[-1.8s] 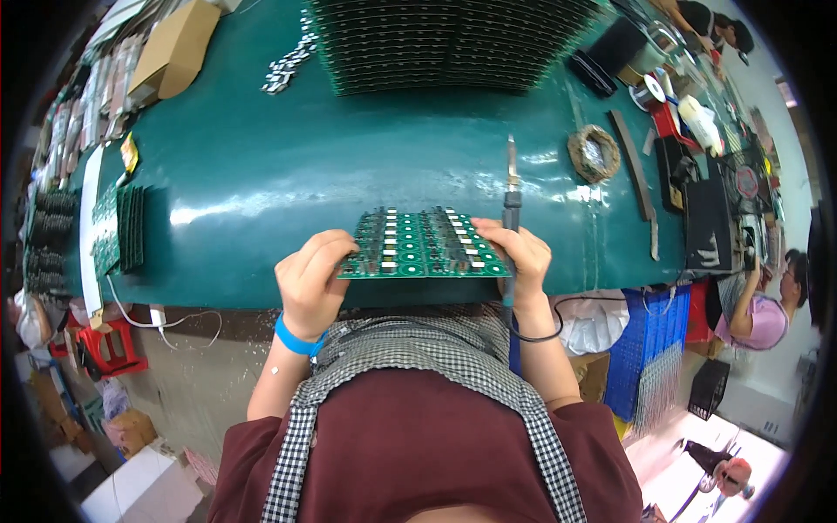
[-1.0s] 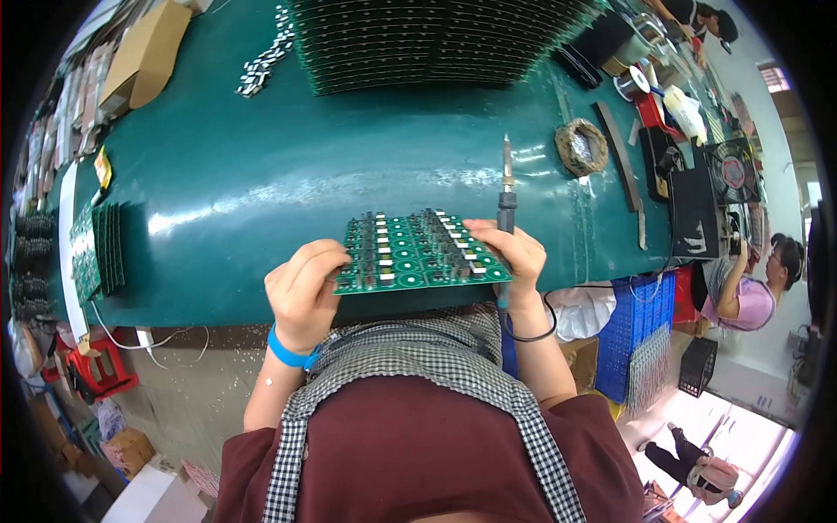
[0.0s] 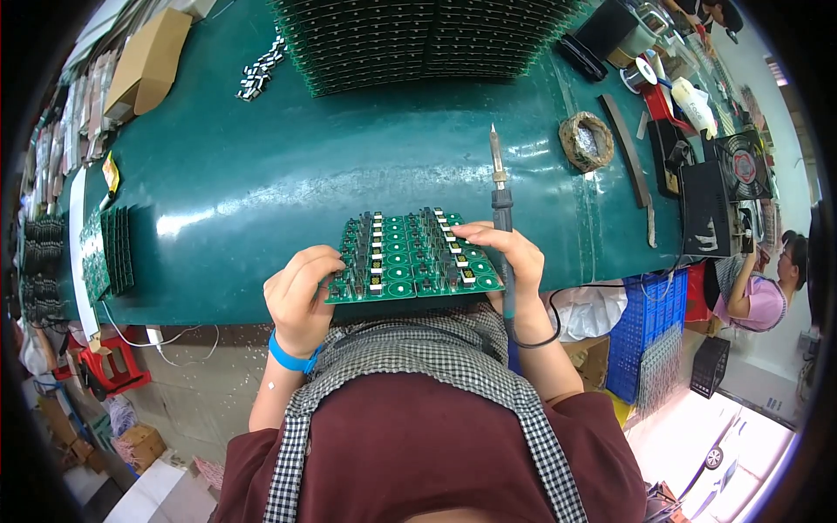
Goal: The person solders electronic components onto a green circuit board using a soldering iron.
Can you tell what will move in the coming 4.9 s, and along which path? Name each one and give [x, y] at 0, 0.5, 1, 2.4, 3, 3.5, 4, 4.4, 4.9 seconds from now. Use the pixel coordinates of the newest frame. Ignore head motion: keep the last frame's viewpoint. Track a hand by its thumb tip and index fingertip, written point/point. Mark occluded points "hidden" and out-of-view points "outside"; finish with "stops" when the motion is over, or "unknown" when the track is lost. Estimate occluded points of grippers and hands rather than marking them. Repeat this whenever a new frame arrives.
soldering iron: [504, 220] [497, 220] [512, 222] [563, 213] [561, 204] [569, 211] [572, 216] [577, 218] [578, 236]
thin solder wire: hidden hidden hidden hidden hidden hidden hidden [226, 190] [283, 220]
left hand: [329, 274]/[335, 262] [328, 275]/[335, 263] [329, 273]/[335, 261] [117, 240]/[121, 234] unknown
right hand: [472, 247]/[474, 236] [465, 250]/[466, 225] [473, 239]/[481, 224] [541, 204]/[550, 208] [535, 202]/[545, 206] [542, 202]/[550, 207] [552, 201]/[556, 206] [557, 205]/[560, 208] [561, 218]/[563, 207]

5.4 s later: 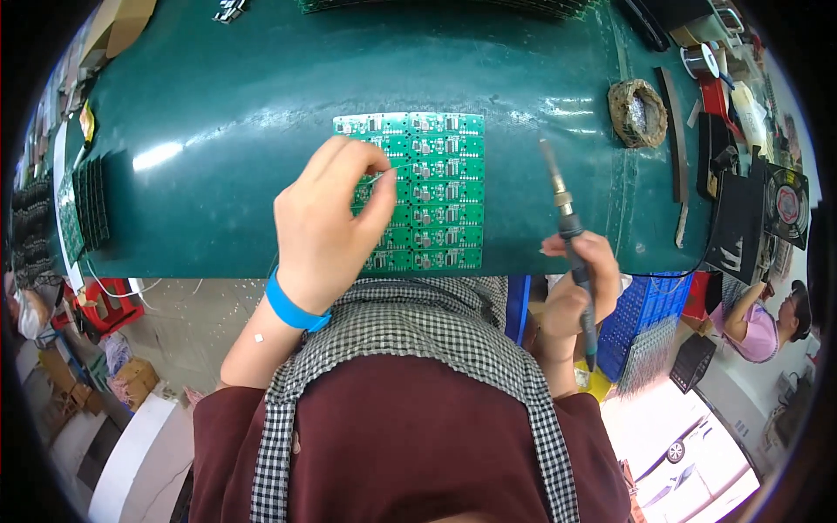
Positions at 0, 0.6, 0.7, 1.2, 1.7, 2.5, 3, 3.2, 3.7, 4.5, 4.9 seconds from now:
soldering iron: [575, 251] [548, 223] [546, 223] [539, 219] [525, 230] [530, 245] [521, 249] [522, 255] [526, 267] [526, 255] [538, 268]
thin solder wire: [381, 175] [433, 143] [434, 140] [440, 138] [445, 142] [443, 160] [448, 162] [453, 167] [447, 179] [443, 181] [431, 205]
left hand: [382, 173]/[377, 168] [427, 144]/[419, 141] [428, 142]/[420, 139] [432, 139]/[422, 137] [430, 146]/[426, 140] [430, 170]/[432, 159] [434, 169]/[438, 157] [435, 171]/[438, 159] [432, 188]/[438, 174] [431, 187]/[431, 179] [427, 210]/[427, 200]
right hand: [584, 297]/[578, 231] [535, 206]/[539, 193] [529, 205]/[534, 192] [518, 201]/[526, 187] [504, 211]/[516, 196] [520, 226]/[524, 214] [512, 234]/[516, 222] [514, 243]/[519, 229] [520, 250]/[522, 240] [515, 238]/[518, 223] [527, 270]/[539, 250]

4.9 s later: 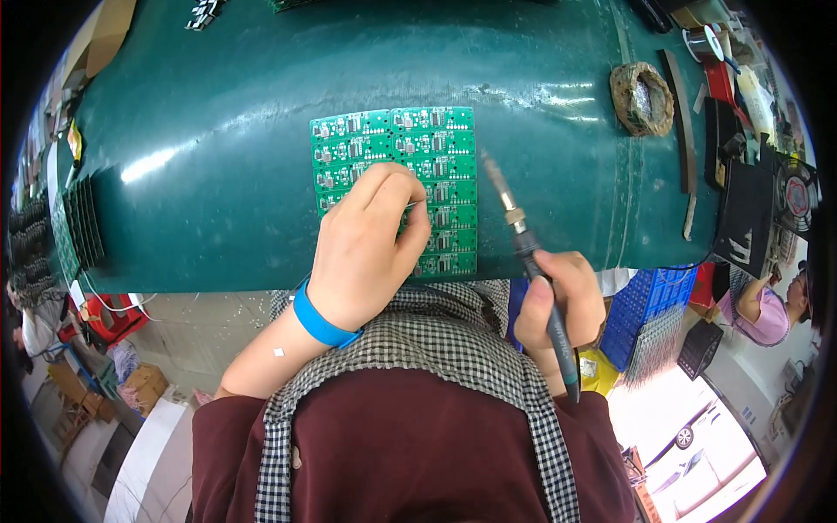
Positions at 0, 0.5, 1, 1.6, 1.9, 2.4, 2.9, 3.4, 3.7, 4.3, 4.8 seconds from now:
soldering iron: [536, 268] [525, 288] [516, 297] [519, 309] [516, 314] [519, 328] [513, 335] [518, 346] stops
thin solder wire: [418, 203] [433, 200] [440, 199] [436, 217] [442, 220] [436, 235] [441, 244] [432, 257] [438, 257] [425, 256] [438, 260]
left hand: [415, 209]/[413, 198] [420, 208]/[417, 200] [424, 207]/[427, 197] [422, 224]/[424, 215] [429, 224]/[432, 214] [423, 241]/[425, 233] [429, 244]/[427, 242] [421, 262]/[421, 256] [424, 260]/[426, 257] [412, 256]/[416, 251] [422, 261]/[429, 254]
right hand: [524, 270]/[536, 249] [521, 279]/[524, 262] [513, 286]/[513, 270] [517, 300]/[518, 284] [514, 305]/[514, 290] [518, 320]/[519, 306] [513, 329]/[512, 316] [519, 337]/[517, 323] stops

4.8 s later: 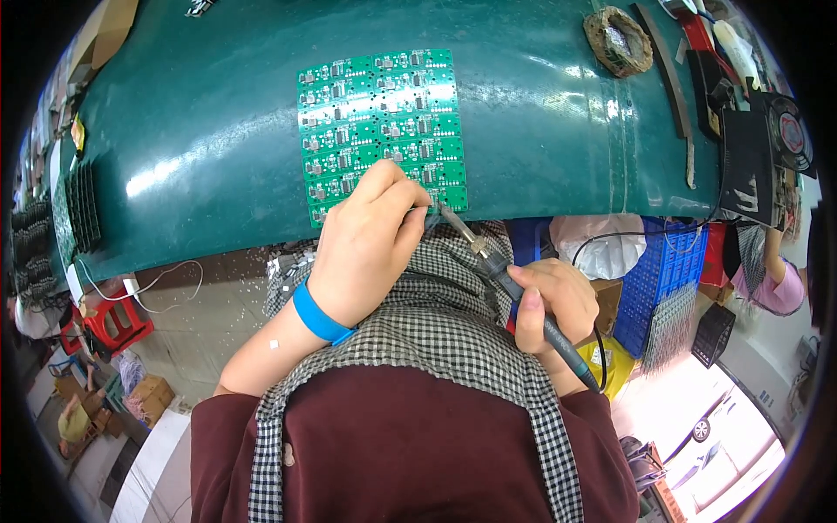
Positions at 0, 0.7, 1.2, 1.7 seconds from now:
soldering iron: [521, 294] [522, 271] [519, 278] [519, 298]
thin solder wire: [429, 208] [418, 184] [428, 189] [293, 167]
left hand: [413, 211]/[418, 200] [407, 189]/[405, 180] [412, 193]/[413, 183] [296, 171]/[288, 171]
right hand: [519, 285]/[517, 271] [519, 262]/[518, 243] [520, 275]/[518, 256] [524, 295]/[520, 279]

